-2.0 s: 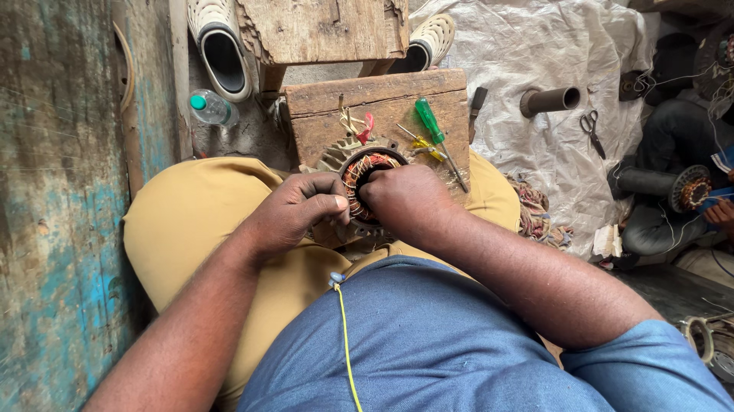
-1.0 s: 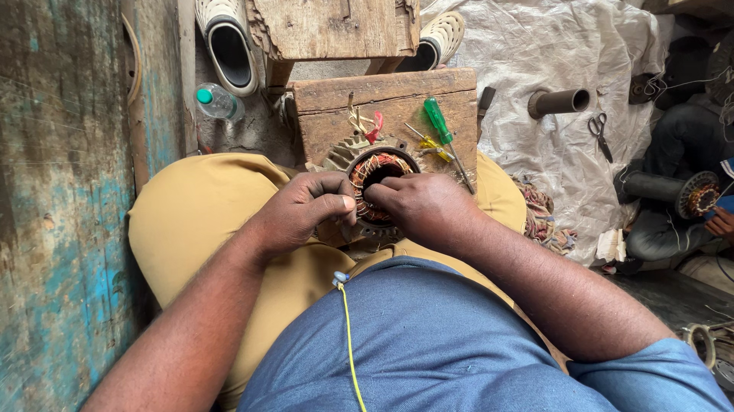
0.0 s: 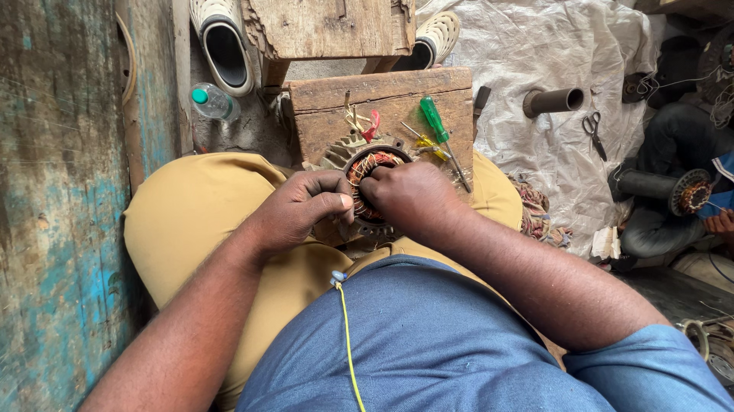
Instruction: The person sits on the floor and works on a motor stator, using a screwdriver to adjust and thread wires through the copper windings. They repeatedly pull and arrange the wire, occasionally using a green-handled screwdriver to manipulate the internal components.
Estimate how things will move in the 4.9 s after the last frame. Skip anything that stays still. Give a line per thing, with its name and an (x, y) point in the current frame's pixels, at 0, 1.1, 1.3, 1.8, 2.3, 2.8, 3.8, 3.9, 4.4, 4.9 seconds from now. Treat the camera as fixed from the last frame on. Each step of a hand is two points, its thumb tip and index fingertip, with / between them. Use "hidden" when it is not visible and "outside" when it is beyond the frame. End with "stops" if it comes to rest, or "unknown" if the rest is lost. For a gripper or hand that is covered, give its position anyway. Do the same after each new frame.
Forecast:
left hand: (347, 202)/(344, 215) (347, 202)/(345, 216) (348, 202)/(345, 216) (347, 202)/(344, 215) (347, 203)/(343, 216) (348, 203)/(345, 216) (350, 201)/(348, 214) (352, 203)/(354, 213) (365, 224)/(357, 214) (370, 235)/(358, 221)
right hand: (383, 201)/(380, 191) (389, 207)/(383, 200) (383, 202)/(379, 195) (381, 216)/(371, 204) (376, 210)/(369, 195) (378, 206)/(371, 195) (388, 208)/(381, 200) (385, 208)/(379, 199) (385, 212)/(370, 179) (387, 206)/(381, 189)

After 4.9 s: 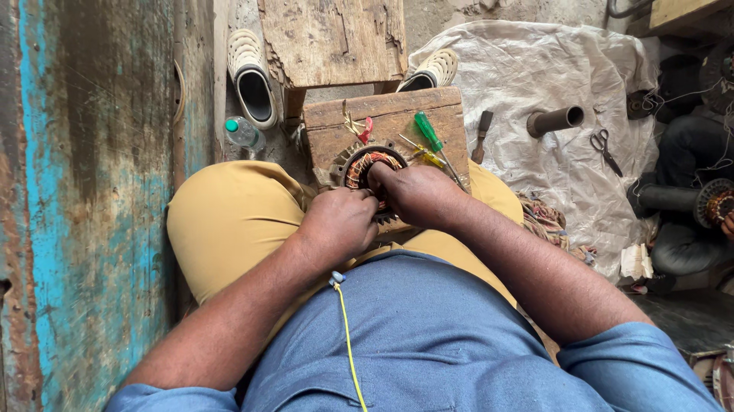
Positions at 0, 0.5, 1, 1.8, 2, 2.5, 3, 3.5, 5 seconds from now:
small yellow-handled screwdriver: (423, 153) (423, 153) (423, 153) (469, 157) (489, 164) (418, 200) (406, 192) (409, 192) (412, 200)
white binding string: hidden hidden (449, 229) (442, 225) (439, 221) (397, 206) hidden hidden hidden
right hand: (386, 198)/(381, 183) (384, 202)/(377, 186) (451, 146)/(450, 135) (467, 162)/(459, 143) (479, 184)/(483, 159) (418, 210)/(422, 195) (404, 197)/(411, 188) (411, 196)/(413, 189) (415, 207)/(410, 196)

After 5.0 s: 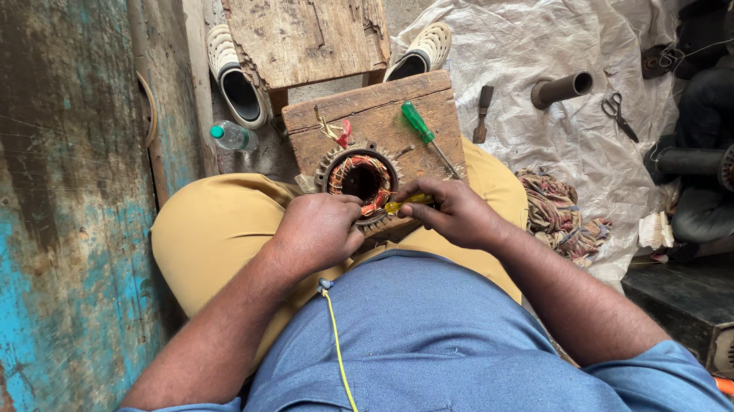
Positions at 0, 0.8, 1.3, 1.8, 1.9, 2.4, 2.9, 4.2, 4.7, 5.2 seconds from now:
small yellow-handled screwdriver: (401, 205) (398, 207) (401, 203) (400, 201) (400, 201) (404, 201) (406, 200) (451, 212) (419, 192) (429, 211)
white binding string: hidden hidden hidden (401, 214) (401, 214) (410, 220) (416, 227) (416, 235) (419, 242) (415, 246)
left hand: (355, 232)/(347, 222) (354, 233)/(346, 223) (354, 235)/(346, 225) (353, 235)/(345, 225) (354, 235)/(346, 223) (362, 229)/(355, 210) (367, 231)/(364, 216) (365, 220)/(356, 216) (369, 224)/(362, 214) (366, 233)/(362, 214)
right hand: (405, 212)/(400, 200) (408, 216)/(398, 204) (411, 210)/(404, 200) (412, 199)/(406, 197) (413, 198)/(406, 197) (415, 199)/(408, 197) (416, 200)/(407, 196) (456, 216)/(453, 206) (425, 205)/(414, 189) (428, 222)/(423, 206)

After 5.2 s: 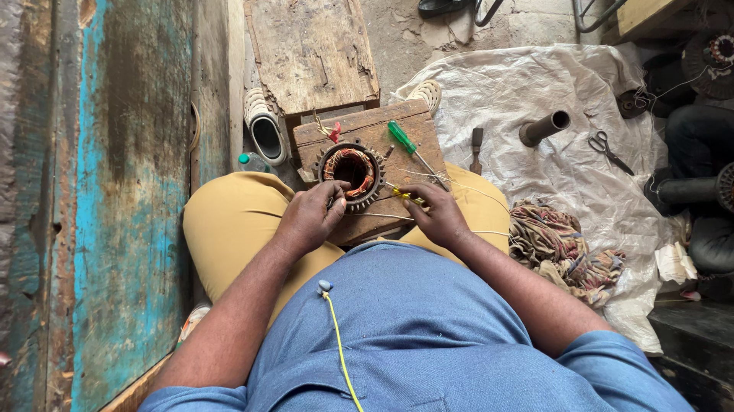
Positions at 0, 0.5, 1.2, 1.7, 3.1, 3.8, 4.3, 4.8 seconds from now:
white binding string: (388, 215) (348, 200) (350, 228) (324, 246) (412, 201) (430, 157) (310, 62) (329, 50)
left hand: (345, 201)/(343, 190) (334, 203)/(336, 192) (324, 211)/(327, 206) (261, 251)/(270, 223) (373, 184)/(400, 140) (271, 107)/(269, 91) (244, 62)/(234, 68) (298, 44)/(303, 49)
right hand: (405, 206)/(400, 193) (354, 219)/(340, 194) (372, 229)/(369, 223) (401, 235)/(398, 233) (429, 245)/(407, 224) (647, 221)/(660, 210) (533, 34)/(542, 21) (396, 196)/(394, 179)

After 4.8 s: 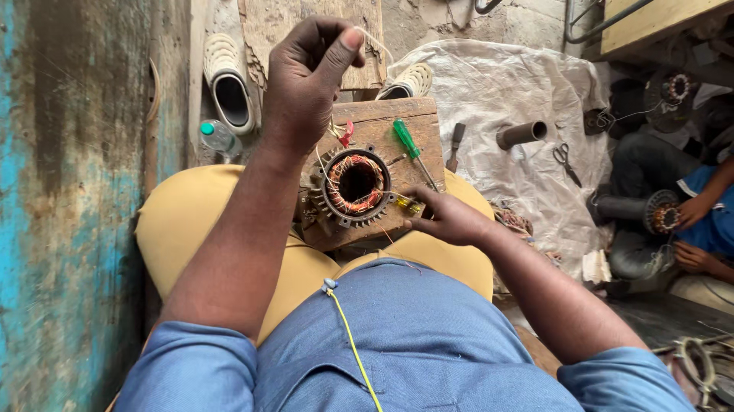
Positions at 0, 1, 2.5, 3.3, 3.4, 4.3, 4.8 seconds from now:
white binding string: (374, 41) (396, 118) (364, 156) (352, 148) (351, 122) (309, 99) (311, 99)
left hand: (350, 40)/(352, 45) (340, 59)/(309, 10) (383, 111)/(389, 102) (376, 79)/(370, 71) (363, 66)/(351, 43) (360, 192)/(358, 185) (357, 191)/(359, 177)
right hand: (411, 220)/(408, 197) (398, 192)/(402, 167) (415, 246)/(405, 242) (439, 250)/(423, 236) (437, 250)/(420, 236) (435, 263)/(417, 243) (428, 269)/(414, 258)

